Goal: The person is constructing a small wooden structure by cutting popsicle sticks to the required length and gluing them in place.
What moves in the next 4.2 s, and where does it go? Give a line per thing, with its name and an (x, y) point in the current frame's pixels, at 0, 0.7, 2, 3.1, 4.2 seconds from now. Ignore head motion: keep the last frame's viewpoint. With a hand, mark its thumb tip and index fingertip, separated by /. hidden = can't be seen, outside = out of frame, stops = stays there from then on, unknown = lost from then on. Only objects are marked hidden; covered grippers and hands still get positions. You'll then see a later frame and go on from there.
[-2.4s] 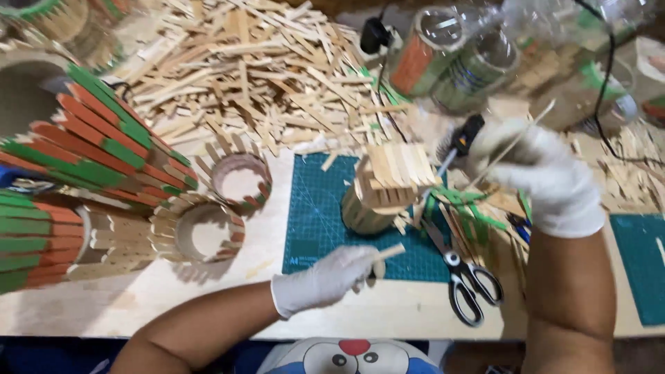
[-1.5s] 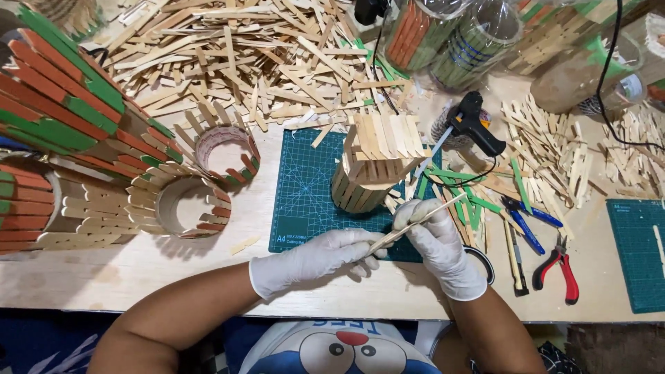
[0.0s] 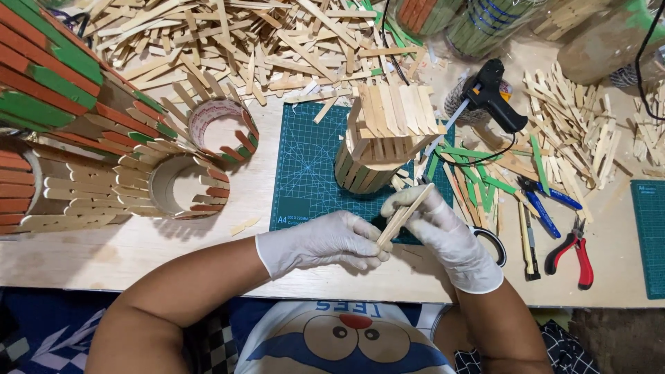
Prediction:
short cut popsicle stick pieces: (391, 228) (392, 232) (393, 245) (391, 230) (383, 224)
plain wooden popsicle stick: (407, 214) (406, 218) (415, 231) (412, 217) (405, 216)
left hand: (379, 252)/(387, 244) (380, 256)/(390, 246) (378, 261)/(389, 248) (380, 250)/(385, 236) (380, 238)/(382, 217)
right hand: (399, 222)/(396, 199) (406, 224)/(403, 208) (412, 235)/(411, 229) (405, 215)/(407, 210) (402, 221)/(403, 206)

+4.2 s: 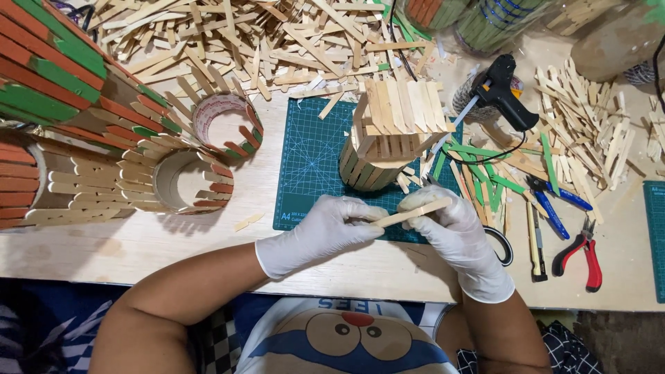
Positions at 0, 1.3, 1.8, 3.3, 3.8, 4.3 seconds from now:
plain wooden popsicle stick: (409, 214) (430, 218) (429, 209) (422, 205) stops
left hand: (383, 236)/(386, 215) (375, 227)/(387, 213) (378, 224)/(382, 198) (380, 218)/(380, 191) (380, 218)/(383, 192) (378, 213)/(378, 185)
right hand: (407, 219)/(408, 204) (431, 223)/(434, 213) (429, 210)/(433, 204) (429, 207)/(433, 199) (439, 201)/(446, 193) (433, 202)/(443, 195)

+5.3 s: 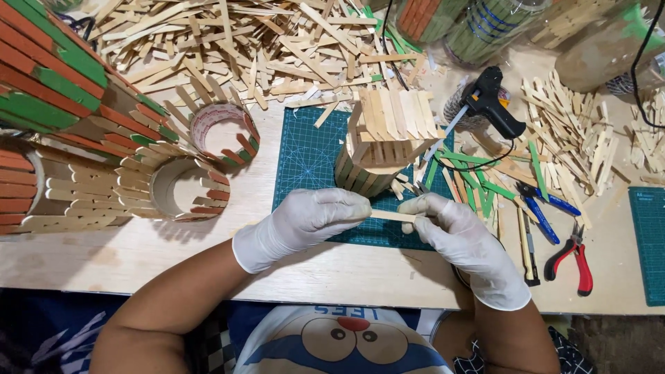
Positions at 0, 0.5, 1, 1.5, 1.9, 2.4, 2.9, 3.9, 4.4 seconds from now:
short cut popsicle stick pieces: (387, 216) (378, 220) (374, 218) (373, 221) (373, 223) (375, 223) (375, 224) (378, 216) (370, 221)
plain wooden popsicle stick: (393, 216) (382, 220) (379, 219) (377, 220) (376, 222) (378, 224) (377, 224) (381, 216) (373, 220)
left hand: (359, 217)/(370, 211) (364, 229)/(370, 201) (363, 227)/(366, 207) (362, 228)/(366, 208) (363, 228)/(367, 210) (366, 230)/(368, 211) (366, 231)/(368, 213) (362, 226)/(366, 203) (371, 228)/(383, 204)
right hand: (418, 222)/(400, 209) (405, 222)/(401, 211) (381, 231)/(386, 207) (385, 228)/(389, 211) (380, 227)/(385, 215) (381, 227)/(385, 218) (381, 226)/(385, 221) (398, 223)/(402, 218) (404, 227)/(391, 224)

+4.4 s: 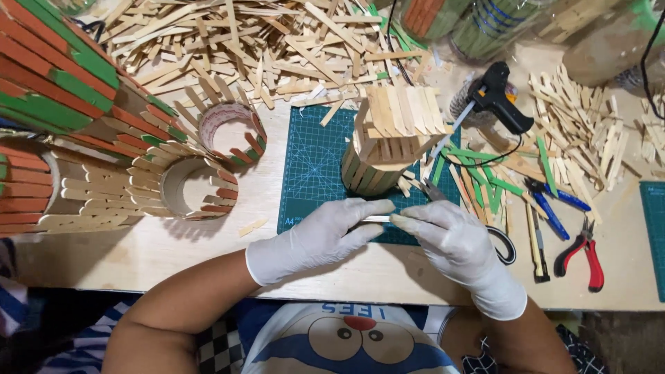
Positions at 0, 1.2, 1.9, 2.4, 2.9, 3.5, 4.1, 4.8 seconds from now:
black and white scissors: (488, 237) hidden (462, 228) (482, 247) (460, 252) (456, 248) (471, 247) (477, 208)
short cut popsicle stick pieces: (378, 219) (391, 225) (388, 225) (383, 202) (414, 206) (427, 223) (449, 221) (442, 230)
plain wooden popsicle stick: (380, 218) (403, 221) (403, 222) (395, 195) (431, 199) (447, 220) (470, 218) (444, 230)
left hand: (379, 227)/(391, 203) (378, 228)/(375, 248) (374, 229)/(371, 236) (369, 213)/(370, 231) (396, 212)/(395, 232) (413, 226)/(402, 245) (438, 223)/(421, 241) (415, 227)/(408, 223)
right hand: (412, 225)/(399, 222) (424, 225)/(421, 207) (471, 262)/(490, 235) (487, 278)/(472, 254) (462, 291)/(465, 275) (462, 301)/(458, 239) (471, 286)/(475, 241) (477, 235)/(493, 236)

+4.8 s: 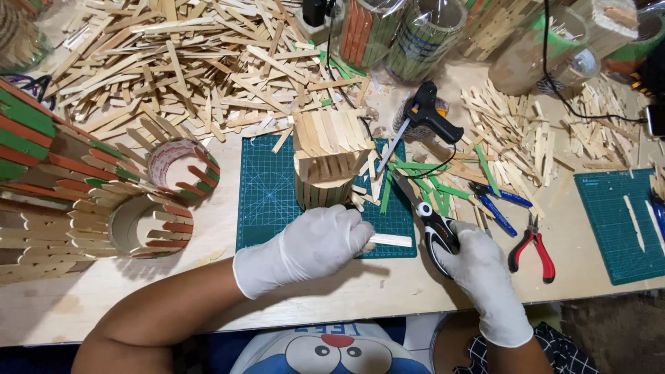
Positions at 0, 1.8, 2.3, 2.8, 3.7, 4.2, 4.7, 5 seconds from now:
black and white scissors: (428, 216) hidden hidden hidden (404, 218) stops
short cut popsicle stick pieces: (389, 240) hidden hidden hidden (363, 232) (365, 239) stops
plain wooden popsicle stick: hidden hidden outside outside (389, 224) (383, 222) (374, 231) (374, 229)
right hand: (431, 242)/(447, 242) (236, 11)/outside (236, 9)/outside outside (383, 224)/(394, 216) (379, 220)/(388, 206) (367, 232)/(372, 214) (370, 234)/(374, 215)

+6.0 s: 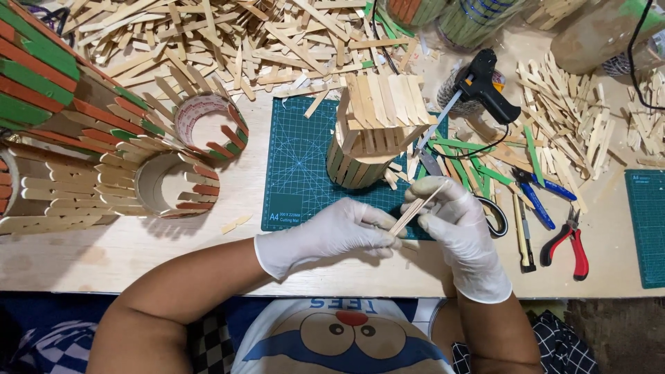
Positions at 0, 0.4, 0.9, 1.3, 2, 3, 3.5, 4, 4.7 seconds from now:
black and white scissors: (474, 204) (474, 204) (474, 204) (474, 204) (474, 204) (505, 218) (486, 246) (464, 239) (482, 237)
short cut popsicle stick pieces: (404, 216) (396, 218) (396, 218) (410, 232) hidden hidden hidden hidden hidden
plain wooden popsicle stick: (419, 209) (417, 213) (419, 212) (432, 219) (439, 222) (431, 188) (433, 186) (444, 211) (447, 206)
left hand: (394, 245)/(401, 227) (389, 230)/(398, 213) (387, 225)/(395, 210) (400, 242)/(405, 243) (416, 240)/(407, 257) (405, 207)/(405, 225) (406, 206)/(405, 220) (419, 224)/(409, 238) (423, 215)/(411, 234)
right hand: (409, 221)/(415, 189) (400, 219)/(407, 197) (407, 215)/(408, 199) (417, 220)/(410, 216) (430, 232)/(422, 212) (489, 278)/(458, 236) (484, 284)/(463, 233) (460, 294)/(443, 227) (470, 291)/(445, 237)

